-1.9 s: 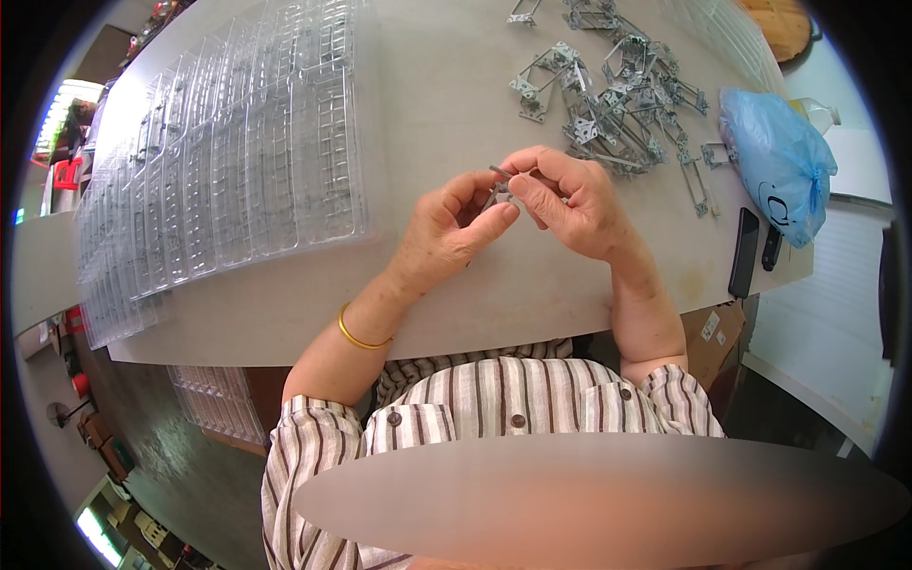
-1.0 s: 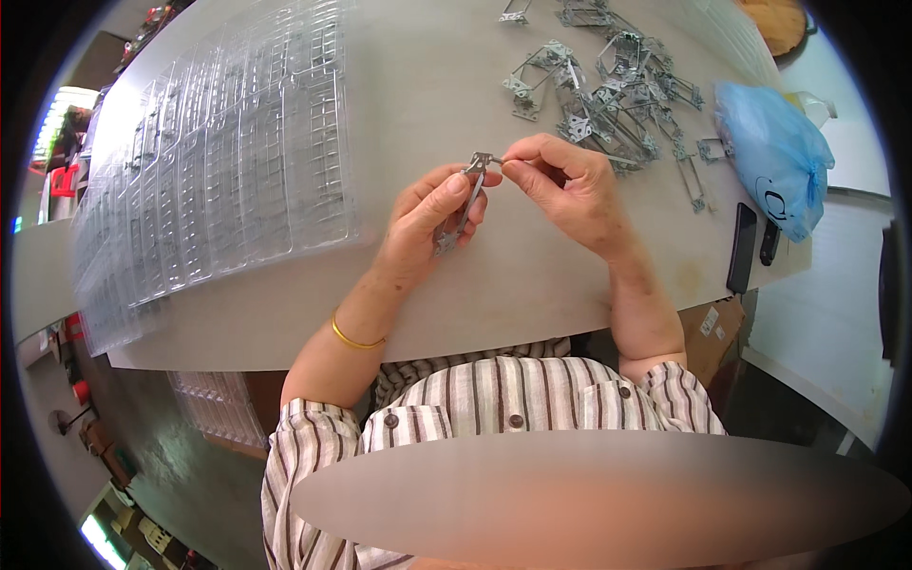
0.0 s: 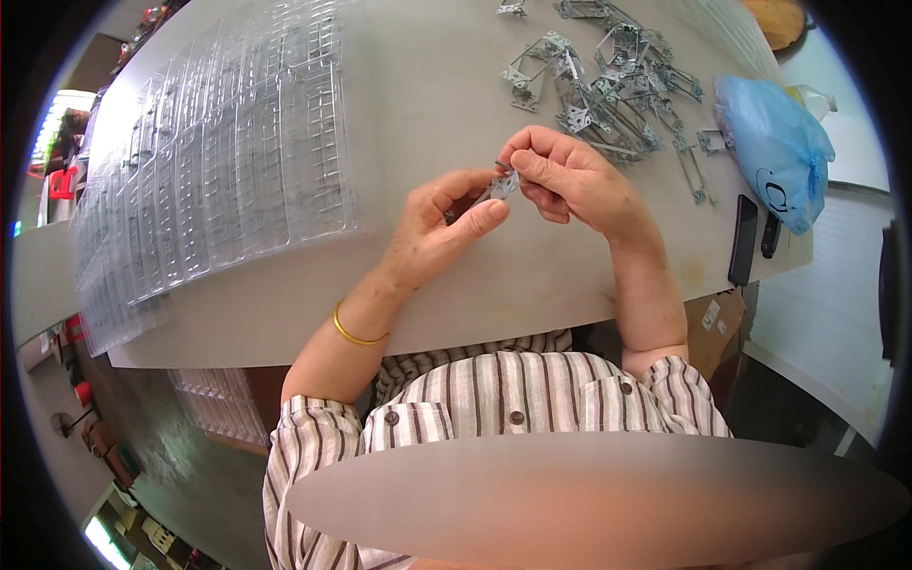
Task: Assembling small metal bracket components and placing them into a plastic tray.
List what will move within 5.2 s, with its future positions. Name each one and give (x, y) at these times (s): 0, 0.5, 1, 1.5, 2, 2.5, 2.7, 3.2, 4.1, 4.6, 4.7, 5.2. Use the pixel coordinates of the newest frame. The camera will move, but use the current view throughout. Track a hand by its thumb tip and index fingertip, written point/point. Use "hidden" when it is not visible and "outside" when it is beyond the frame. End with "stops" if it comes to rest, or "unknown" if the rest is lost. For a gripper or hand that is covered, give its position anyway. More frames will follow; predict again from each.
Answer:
metal bracket: (487, 195) (500, 207) (470, 195) (485, 181) (515, 172) (511, 178) (528, 150) (529, 156) (309, 179) (175, 213) (175, 207) hidden
thin metal pin tool: (506, 168) (513, 179) (524, 131) (496, 162) (547, 131) hidden hidden hidden hidden (485, 141) stops
left hand: (501, 206)/(505, 177) (517, 226)/(513, 190) (466, 164)/(501, 174) (482, 178)/(500, 175) (510, 184)/(516, 173) (493, 162)/(503, 148) (466, 145)/(491, 139) (505, 163)/(503, 161) (294, 161)/(297, 160) (166, 204)/(171, 212) (169, 204)/(175, 211) (168, 195)/(168, 203)
right hand: (519, 151)/(511, 172) (514, 173)/(521, 177) (531, 133)/(527, 136) (508, 165)/(511, 166) (547, 144)/(541, 141) (544, 123)/(536, 118) (569, 97)/(559, 96) (571, 109)/(562, 106) (517, 122)/(512, 119) (492, 150)/(490, 151) stops

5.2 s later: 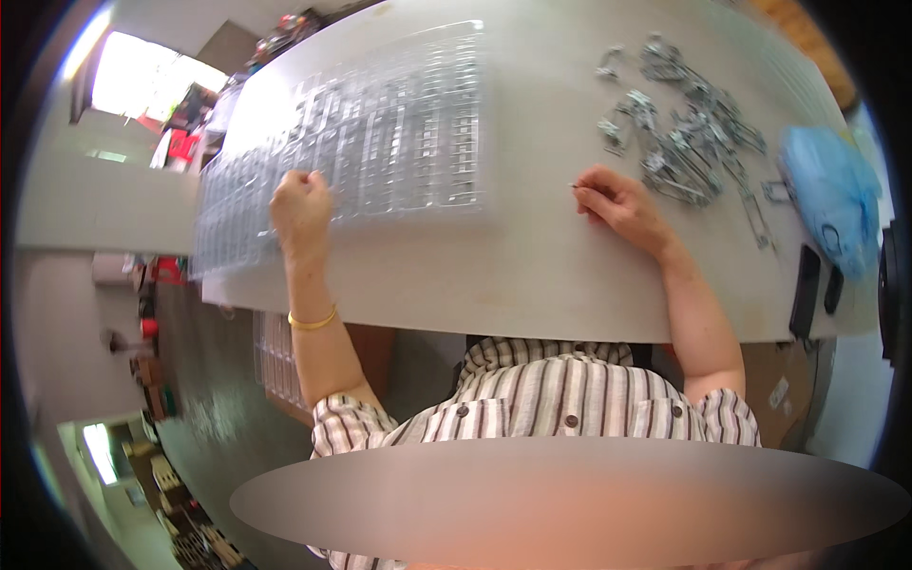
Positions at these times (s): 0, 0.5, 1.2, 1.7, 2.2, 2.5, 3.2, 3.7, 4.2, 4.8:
metal bracket: (623, 115) (623, 115) (601, 114) (608, 88) (588, 131) (568, 151) (565, 172) (563, 173) (567, 183) (573, 188)
thin metal pin tool: (576, 185) hidden hidden hidden hidden hidden (590, 156) (593, 157) (599, 159) hidden
left hand: (310, 173)/(307, 181) (574, 171)/(567, 166) (596, 120)/(576, 114) (623, 112)/(595, 93) (595, 138)/(577, 139) (578, 157)/(574, 166) (557, 173)/(566, 191) (559, 182)/(561, 194) (568, 191)/(564, 199) (574, 200)/(564, 207)
right hand: (580, 193)/(579, 194) (572, 187)/(567, 192) (537, 205)/(536, 196) (550, 201)/(548, 195) (571, 180)/(565, 188) (578, 175)/(570, 183) (596, 167)/(594, 161) (599, 168)/(598, 162) (597, 165)/(591, 164) (596, 172)/(600, 172)

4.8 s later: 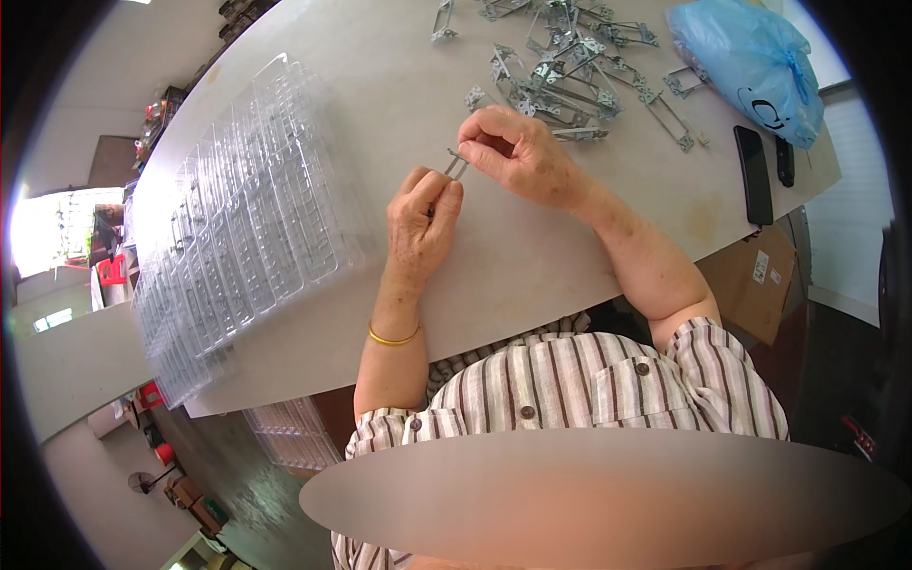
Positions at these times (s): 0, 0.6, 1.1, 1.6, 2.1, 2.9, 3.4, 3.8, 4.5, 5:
metal bracket: (450, 174) (456, 169) (427, 166) (428, 168) (427, 169) (464, 175) (439, 169) (435, 162) (450, 173) (436, 158)
left hand: (457, 184)/(451, 195) (452, 189)/(447, 212) (411, 173)/(429, 196) (422, 173)/(437, 194) (423, 176)/(432, 198) (461, 187)/(447, 205) (428, 168)/(442, 201) (426, 167)/(440, 196) (439, 168)/(452, 199) (443, 185)/(425, 134)
right hand: (466, 148)/(471, 145) (475, 119)/(477, 120) (467, 143)/(462, 136) (468, 146)/(465, 138) (473, 148)/(465, 136) (472, 132)/(475, 147) (473, 122)/(476, 126) (470, 141)/(473, 145) (469, 153)/(475, 149) (476, 122)/(470, 135)

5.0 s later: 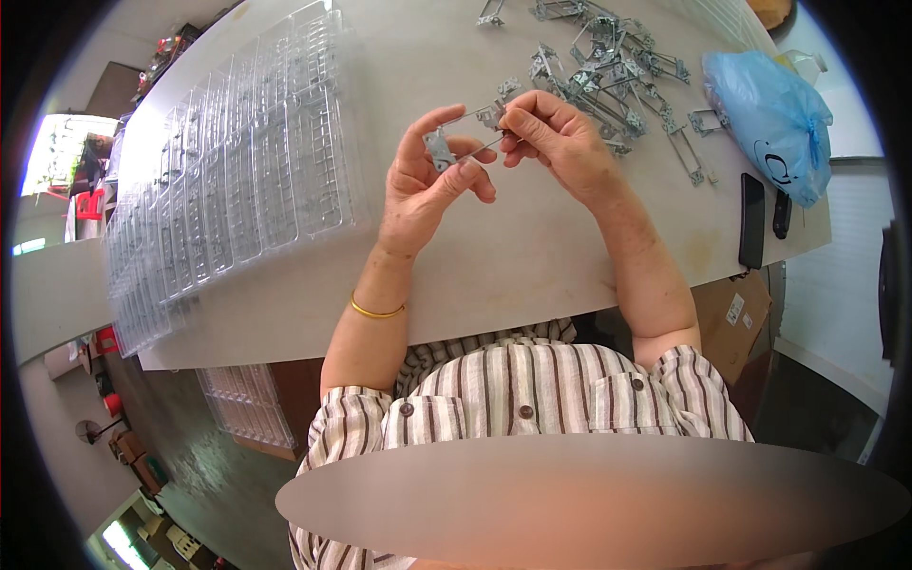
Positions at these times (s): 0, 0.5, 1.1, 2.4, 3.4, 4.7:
metal bracket: (466, 137) (452, 153) (464, 148) (470, 161) (455, 157) (512, 167)
left hand: (471, 164)/(460, 111) (438, 140)/(466, 139) (459, 146)/(476, 152) (483, 158)/(471, 161) (440, 136)/(470, 149) (491, 168)/(499, 186)
right hand: (515, 111)/(504, 122) (503, 131)/(504, 138) (506, 140)/(506, 146) (504, 142)/(501, 137) (501, 134)/(501, 137) (514, 118)/(517, 134)

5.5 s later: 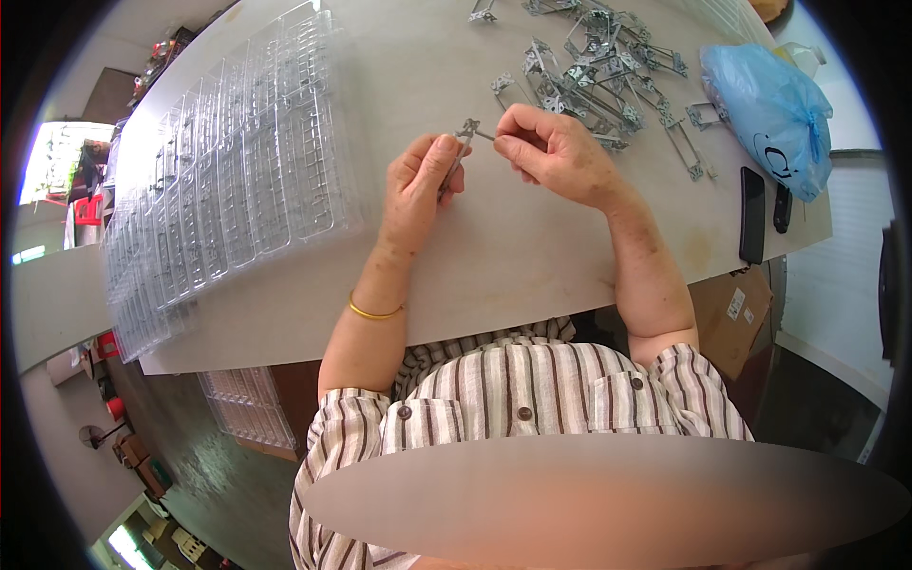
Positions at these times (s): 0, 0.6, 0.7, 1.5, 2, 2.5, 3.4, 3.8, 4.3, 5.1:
metal bracket: (455, 158) (463, 137) (463, 126) (454, 162) (458, 149) (466, 149) (456, 153) (454, 157) (475, 159) (452, 159)
thin metal pin tool: (487, 137) (494, 112) (504, 95) (479, 126) (479, 135) (479, 136) (499, 115) (482, 131) (497, 145) (479, 139)
left hand: (446, 135)/(467, 155) (400, 148)/(458, 111) (411, 159)/(451, 103) (429, 139)/(482, 153) (444, 138)/(479, 154) (469, 151)/(485, 165) (444, 140)/(479, 163) (445, 140)/(477, 158) (476, 157)/(491, 178) (439, 137)/(478, 158)
right hand: (500, 144)/(506, 151) (509, 110)/(502, 116) (515, 102)/(506, 109) (493, 135)/(492, 139) (497, 145)/(497, 151) (497, 147)/(499, 152) (505, 129)/(509, 137) (497, 142)/(500, 146) (501, 136)/(495, 152) (493, 144)/(496, 152)

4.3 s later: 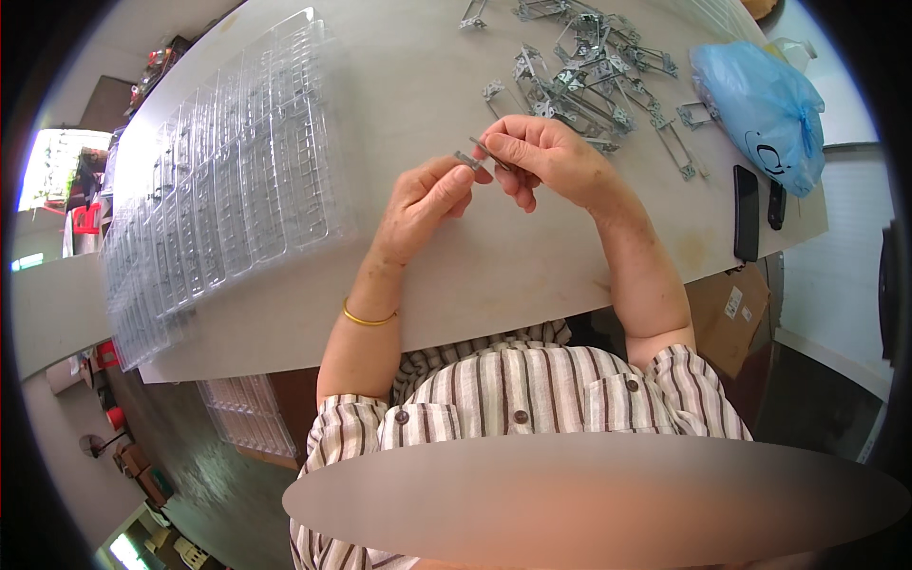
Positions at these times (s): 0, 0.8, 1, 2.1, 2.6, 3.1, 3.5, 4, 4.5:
metal bracket: (466, 165) (444, 167) (443, 166) (466, 136) (452, 125) (452, 156) (439, 185) (447, 198) (380, 236)
thin metal pin tool: (487, 151) (470, 146) (470, 148) (484, 109) (473, 128) (461, 149) (460, 123) (464, 139) (484, 138)
left hand: (467, 164)/(483, 184) (430, 144)/(470, 165) (431, 144)/(469, 163) (456, 145)/(472, 156) (454, 130)/(444, 114) (445, 146)/(443, 143) (429, 207)/(430, 198) (436, 228)/(442, 221) (360, 290)/(373, 277)
right hand: (491, 142)/(486, 158) (483, 150)/(487, 158) (484, 155)/(486, 163) (498, 105)/(491, 117) (489, 110)/(479, 118) (480, 138)/(474, 143) (479, 117)/(477, 124) (479, 134)/(479, 142) (495, 133)/(494, 142)

